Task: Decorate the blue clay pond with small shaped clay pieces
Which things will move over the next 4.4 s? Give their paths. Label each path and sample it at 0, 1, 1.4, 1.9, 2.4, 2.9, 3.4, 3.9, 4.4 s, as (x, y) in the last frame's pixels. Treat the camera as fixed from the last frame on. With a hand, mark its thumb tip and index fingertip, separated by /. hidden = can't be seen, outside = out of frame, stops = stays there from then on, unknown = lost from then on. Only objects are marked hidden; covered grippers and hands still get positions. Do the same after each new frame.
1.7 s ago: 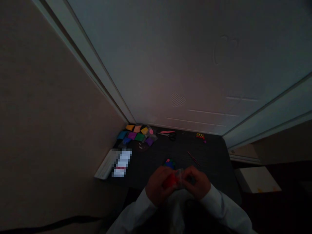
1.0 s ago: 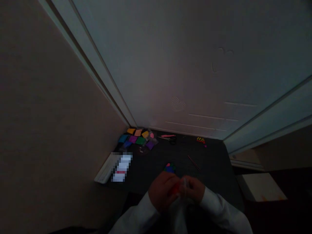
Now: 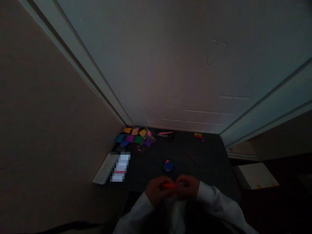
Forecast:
clear bag of red clay: (170, 186) (173, 181) (169, 172) (165, 175) (168, 182) stops
left hand: (173, 192)/(174, 186) (176, 186)/(175, 179) (171, 175)/(171, 170) (171, 178)/(169, 175) (175, 185)/(172, 181) (176, 186)/(173, 181) (174, 184)/(174, 182) (173, 182)/(175, 182) (173, 180)/(175, 181)
right hand: (176, 191)/(176, 186) (182, 179)/(179, 176) (185, 173)/(181, 172) (179, 180)/(176, 180) (178, 185)/(173, 181) (178, 186)/(175, 184) (177, 189)/(175, 187) stops

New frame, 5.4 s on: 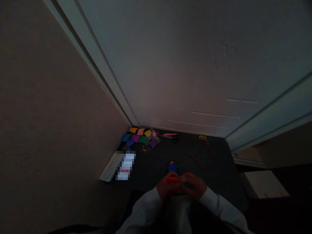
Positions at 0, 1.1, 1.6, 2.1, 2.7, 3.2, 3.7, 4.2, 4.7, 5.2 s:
clear bag of red clay: (174, 180) (151, 171) (150, 164) (154, 163) stops
small red clay piece: hidden (189, 170) (191, 170) (207, 155) hidden hidden hidden (210, 163) (210, 172) (205, 174)
left hand: (177, 178)/(179, 178) (149, 168)/(150, 167) (152, 162)/(150, 161) (148, 147)/(146, 141) (151, 87)/(149, 77) (166, 137)/(173, 130) (176, 149)/(182, 147) (188, 165)/(200, 155) (195, 172)/(213, 170) (187, 177)/(203, 172)
right hand: (181, 187)/(178, 184) (192, 168)/(189, 167) (193, 167)/(192, 166) (209, 147)/(208, 149) (284, 113)/(268, 118) (230, 157)/(229, 154) (212, 157)/(212, 154) (207, 168)/(211, 162) (199, 178)/(215, 163) (192, 183)/(202, 150)

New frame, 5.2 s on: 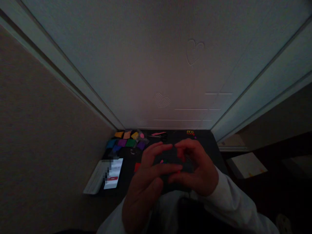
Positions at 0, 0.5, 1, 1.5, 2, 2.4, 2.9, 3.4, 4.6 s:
left hand: (160, 178)/(178, 170) (160, 181)/(177, 171) (161, 182)/(176, 173) (164, 178)/(180, 170) (165, 177)/(181, 171) (165, 176)/(178, 170) (163, 172)/(176, 169) (168, 171)/(182, 167) (170, 173)/(185, 173)
right hand: (168, 183)/(176, 148) (170, 182)/(176, 148) (169, 181)/(174, 149) (168, 181)/(174, 149) (173, 182)/(178, 149) (177, 176)/(181, 147) (174, 176)/(180, 152) (170, 178)/(175, 152) (169, 182)/(172, 150)

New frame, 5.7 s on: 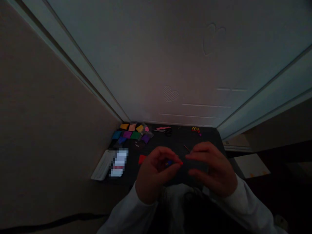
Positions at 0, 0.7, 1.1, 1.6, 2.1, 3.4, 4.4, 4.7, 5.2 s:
small red clay piece: (181, 164) (187, 166) (187, 163) (186, 162) (185, 161) (185, 161) (184, 164) stops
left hand: (180, 166)/(175, 157) (181, 172)/(183, 157) (180, 171)/(181, 154) (178, 171)/(182, 156) (178, 170)/(182, 156) (179, 168)/(185, 159) (177, 169)/(175, 149) stops
right hand: (190, 173)/(187, 158) (190, 171)/(188, 163) (191, 168)/(188, 162) (190, 166)/(187, 162) (191, 165)/(187, 162) (190, 166)/(186, 162) (189, 167)/(185, 163) stops

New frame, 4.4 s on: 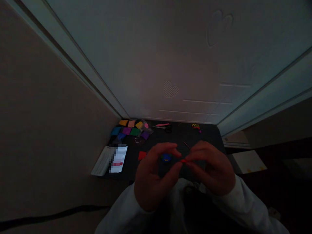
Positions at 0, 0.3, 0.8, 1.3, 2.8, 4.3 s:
small red clay piece: (184, 161) (184, 161) (183, 162) (182, 165) (184, 164) (178, 163)
left hand: (176, 166)/(176, 146) (179, 166)/(177, 147) (179, 167)/(176, 146) (179, 169)/(175, 151) (177, 172)/(178, 156) (174, 171)/(168, 158)

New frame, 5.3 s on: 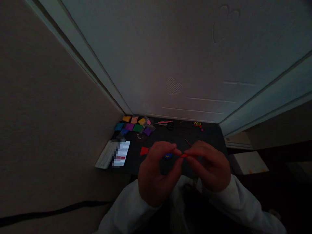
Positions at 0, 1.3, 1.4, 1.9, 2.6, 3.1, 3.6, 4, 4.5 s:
small red clay piece: (184, 155) (188, 147) (188, 146) (186, 145) (184, 147) stops
left hand: (177, 164)/(176, 147) (175, 148)/(181, 141) (175, 146)/(181, 141) (175, 147)/(174, 144) (166, 143)/(164, 148) (170, 145)/(167, 137) (152, 137)/(155, 150) (160, 142)/(160, 140) (159, 142)/(160, 145)
right hand: (189, 160)/(184, 156) (192, 155)/(187, 149) (191, 153)/(187, 147) (189, 152)/(185, 146) (188, 153)/(184, 149) stops

